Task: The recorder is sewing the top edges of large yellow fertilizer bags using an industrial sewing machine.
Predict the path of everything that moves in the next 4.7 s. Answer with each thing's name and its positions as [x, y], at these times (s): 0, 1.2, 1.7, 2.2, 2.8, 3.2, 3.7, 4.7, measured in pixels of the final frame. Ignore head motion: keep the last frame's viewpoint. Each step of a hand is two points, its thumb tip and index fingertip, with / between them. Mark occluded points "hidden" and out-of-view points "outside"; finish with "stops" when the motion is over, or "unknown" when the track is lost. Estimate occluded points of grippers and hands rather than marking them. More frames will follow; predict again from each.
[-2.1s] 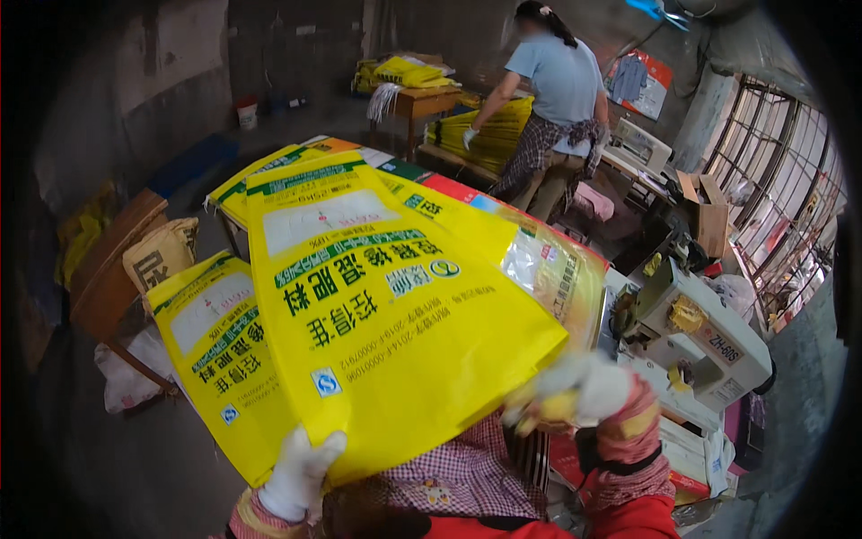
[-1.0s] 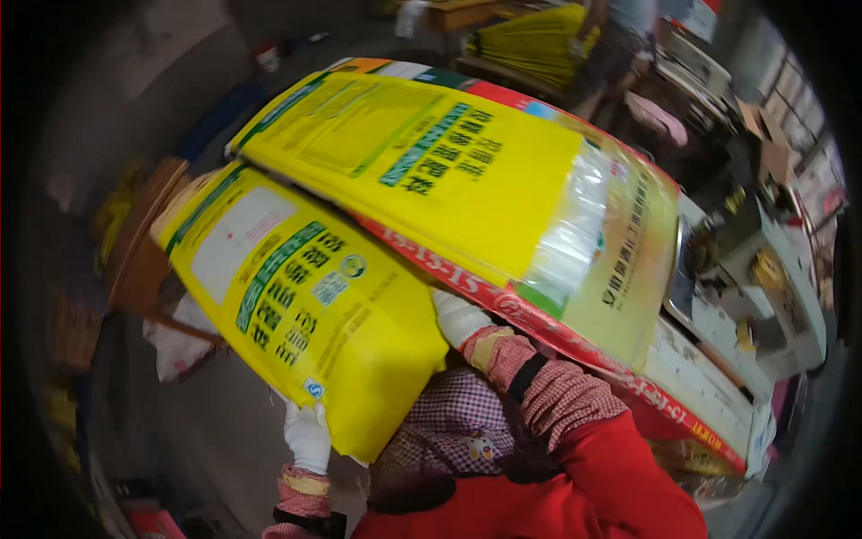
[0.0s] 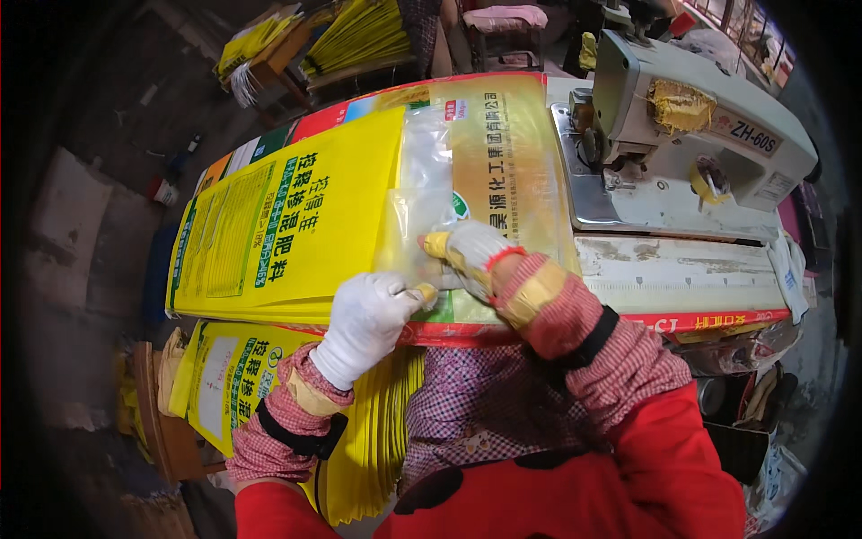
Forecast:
yellow fertilizer bag: [290, 222] [239, 244] [294, 273] [301, 264] [413, 272] [415, 299] [490, 319] [572, 265]
left hand: [412, 305]/[418, 301] [356, 350]/[353, 342] [369, 180]/[383, 116] [313, 110]/[313, 112] [440, 13]/[434, 14] [468, 39]/[461, 37] [515, 91]/[512, 92] [539, 116]/[539, 116]
right hand: [423, 222]/[423, 240] [349, 188]/[341, 184] [334, 174]/[330, 159] [340, 242]/[347, 245] [525, 303]/[530, 258] [522, 285]/[514, 255] [534, 263]/[524, 261] [604, 298]/[605, 282]

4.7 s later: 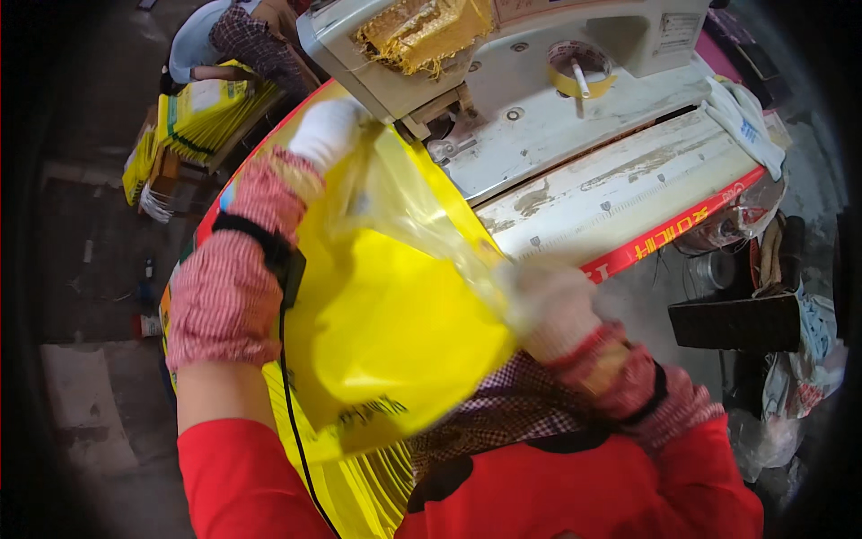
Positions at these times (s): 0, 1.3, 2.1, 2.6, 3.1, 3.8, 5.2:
yellow fertilizer bag: [370, 330] [321, 232] [326, 214] [316, 130] [296, 188] [210, 172] [238, 361]
left hand: [360, 117]/[364, 115] [454, 440]/[426, 414] [466, 443]/[449, 424] [429, 366]/[455, 310] [443, 322]/[434, 316] [110, 365]/[89, 362] [280, 444]/[293, 429]
right hand: [498, 284]/[495, 263] [416, 261]/[415, 229] [387, 300]/[372, 287] [399, 233]/[405, 220] [429, 219]/[425, 199] [334, 232]/[334, 224] [350, 282]/[335, 257]

